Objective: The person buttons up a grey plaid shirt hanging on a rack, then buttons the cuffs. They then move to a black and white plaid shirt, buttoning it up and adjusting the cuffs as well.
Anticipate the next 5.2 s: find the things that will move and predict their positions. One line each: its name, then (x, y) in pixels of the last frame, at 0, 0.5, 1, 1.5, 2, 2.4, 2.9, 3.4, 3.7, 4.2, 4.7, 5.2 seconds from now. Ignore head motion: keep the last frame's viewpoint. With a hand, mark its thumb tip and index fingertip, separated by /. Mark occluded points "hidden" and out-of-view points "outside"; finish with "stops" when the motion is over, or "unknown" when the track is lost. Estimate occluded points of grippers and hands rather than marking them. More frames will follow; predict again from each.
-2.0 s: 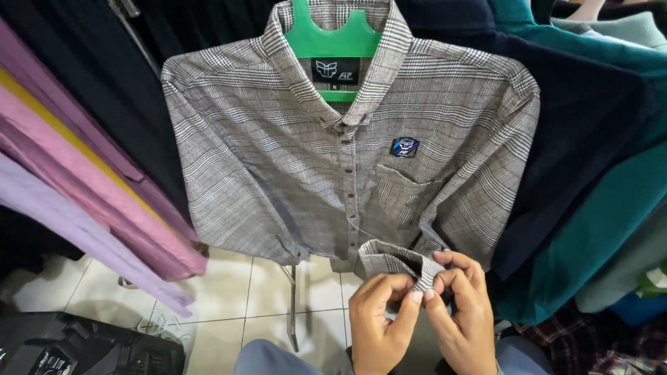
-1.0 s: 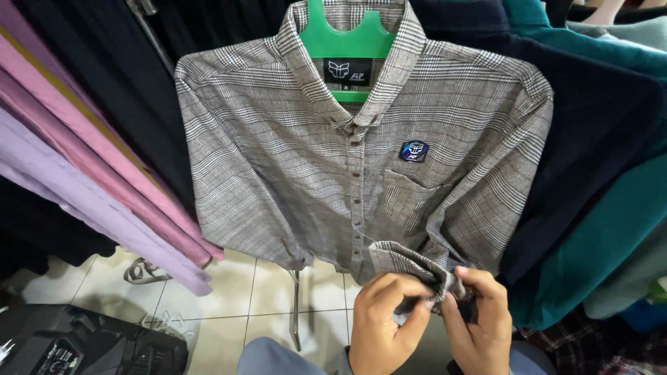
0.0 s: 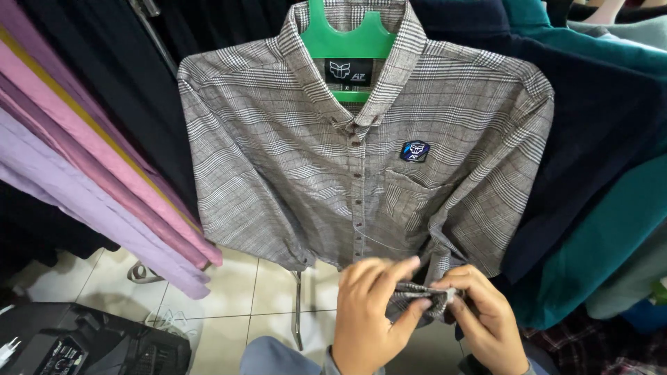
left hand: (428, 299)/(416, 262) (409, 283)/(389, 310) (415, 284)/(398, 305) (426, 292)/(414, 257) (413, 283)/(401, 290) (421, 289)/(412, 279) (414, 284)/(396, 296) (421, 291)/(403, 298) (427, 293)/(411, 295) (428, 294)/(414, 291) (418, 289)/(420, 285) (403, 289)/(415, 284)
right hand: (448, 294)/(435, 289) (409, 306)/(437, 282) (437, 287)/(435, 290) (442, 283)/(439, 299) (434, 293)/(427, 290) (439, 287)/(437, 289) (437, 293)/(430, 285) (435, 296)/(434, 294) (435, 294)/(436, 295) (438, 290)/(439, 292) (434, 292)/(430, 288) (426, 299)/(431, 295)

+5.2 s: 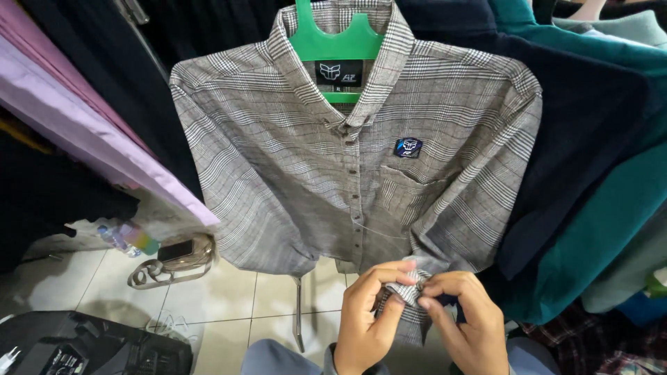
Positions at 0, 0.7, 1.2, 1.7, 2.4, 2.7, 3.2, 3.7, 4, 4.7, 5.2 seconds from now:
grey plaid shirt on green hanger: (353, 172) (354, 172) (354, 172) (353, 173) (351, 172) (352, 180) (352, 181) (333, 182) (327, 190) (346, 171) (343, 170)
left hand: (399, 289)/(412, 284) (423, 307)/(406, 260) (422, 296)/(402, 310) (427, 300)/(413, 293) (447, 306)/(421, 314) (447, 310)/(415, 316) (408, 312)/(385, 303) unknown
right hand: (423, 298)/(428, 294) (433, 291)/(437, 292) (444, 280)/(444, 293) (443, 280)/(441, 293) (444, 274)/(455, 293) (444, 272)/(455, 292) (391, 291)/(405, 289) (403, 154)/(413, 111) (425, 96)/(437, 39) (444, 45)/(455, 41) (448, 40)/(457, 46)

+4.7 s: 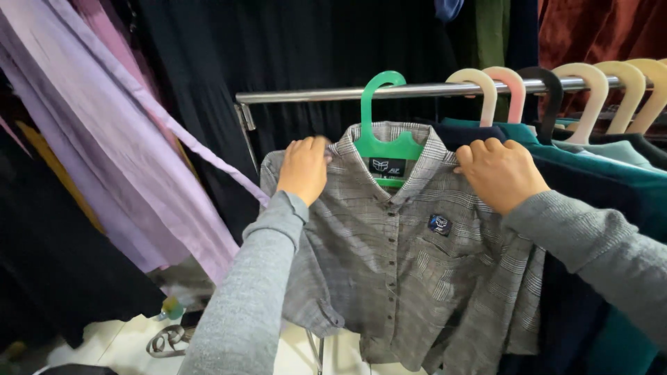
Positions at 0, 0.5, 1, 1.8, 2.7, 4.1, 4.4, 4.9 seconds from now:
grey plaid shirt on green hanger: (394, 245) (391, 244) (388, 248) (385, 255) (388, 248) (385, 246) (367, 234) (408, 272)
left hand: (332, 159)/(326, 141) (323, 157)/(317, 153) (322, 153)/(318, 149) (392, 154)/(356, 133) (305, 169)/(278, 175) (330, 151)/(301, 158) (310, 132)/(279, 139) (325, 315)/(334, 279)
right hand: (465, 165)/(472, 164) (467, 162)/(473, 166) (457, 166)/(474, 163) (393, 161)/(414, 131) (454, 177)/(447, 145) (433, 167)/(420, 136) (418, 152)/(406, 119) (406, 201)/(392, 159)

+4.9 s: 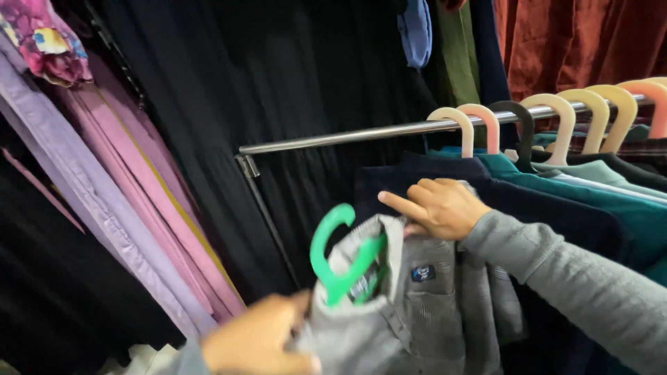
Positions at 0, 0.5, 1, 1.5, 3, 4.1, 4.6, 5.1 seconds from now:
grey plaid shirt on green hanger: (406, 310) (389, 360) (434, 374) (464, 344) (494, 313) (476, 296) (479, 298) (477, 289)
left hand: (318, 365)/(328, 323) outside (469, 296)/(469, 300) (497, 242)/(502, 250) (490, 225)/(484, 180) (589, 337)/(541, 260) (462, 245)/(417, 210) (452, 318)/(446, 251)
right hand: (401, 236)/(384, 194) (399, 282)/(392, 262) (480, 331)/(460, 288) (525, 265)/(496, 235) (554, 261)/(541, 218) (572, 257)/(556, 223) (528, 273)/(510, 220) (535, 357)/(499, 323)

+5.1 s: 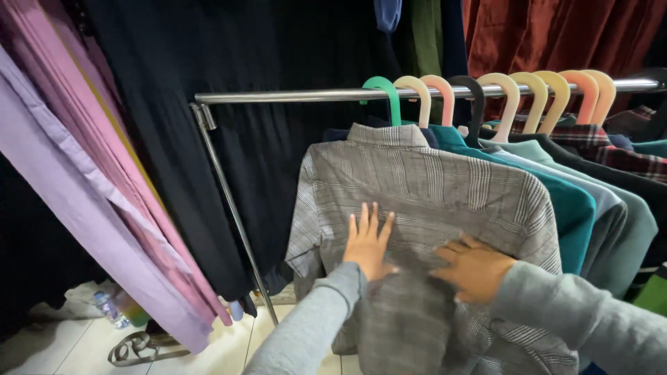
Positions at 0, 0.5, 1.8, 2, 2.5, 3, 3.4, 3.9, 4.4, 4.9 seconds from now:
grey plaid shirt on green hanger: (417, 245) (414, 251) (402, 257) (395, 256) (389, 253) (401, 254) (412, 254) (465, 240) (618, 345) (618, 345)
left hand: (395, 272)/(392, 213) (404, 162)/(360, 117) (405, 164)/(372, 126) (406, 164)/(373, 122) (428, 144)/(399, 109) (421, 148)/(406, 113) (419, 152)/(405, 125) (605, 228)/(551, 166) outside outside
right hand: (459, 298)/(433, 273) (427, 187)/(411, 139) (424, 196)/(413, 149) (419, 197)/(412, 152) (422, 179)/(422, 161) (435, 193)/(421, 165) (499, 253)/(474, 223) (544, 289)/(541, 261) outside outside

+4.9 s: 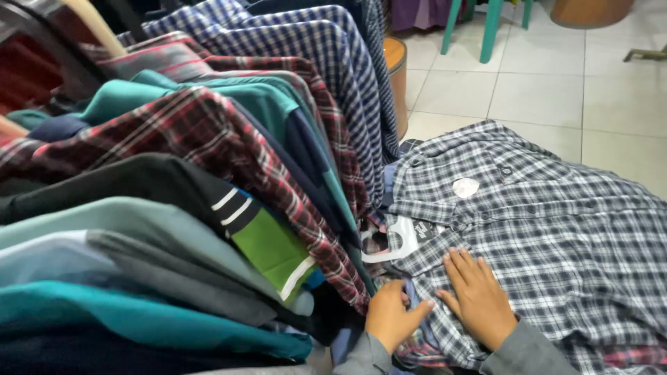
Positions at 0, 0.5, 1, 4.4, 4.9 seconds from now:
black and white plaid shirt on white hanger: (552, 240) (595, 257) (614, 266) hidden hidden
left hand: (431, 303)/(408, 299) (466, 316)/(445, 301) (513, 327)/(492, 295) unknown
right hand: (437, 294)/(445, 258) (466, 301)/(471, 271) (506, 309)/(502, 287) outside outside

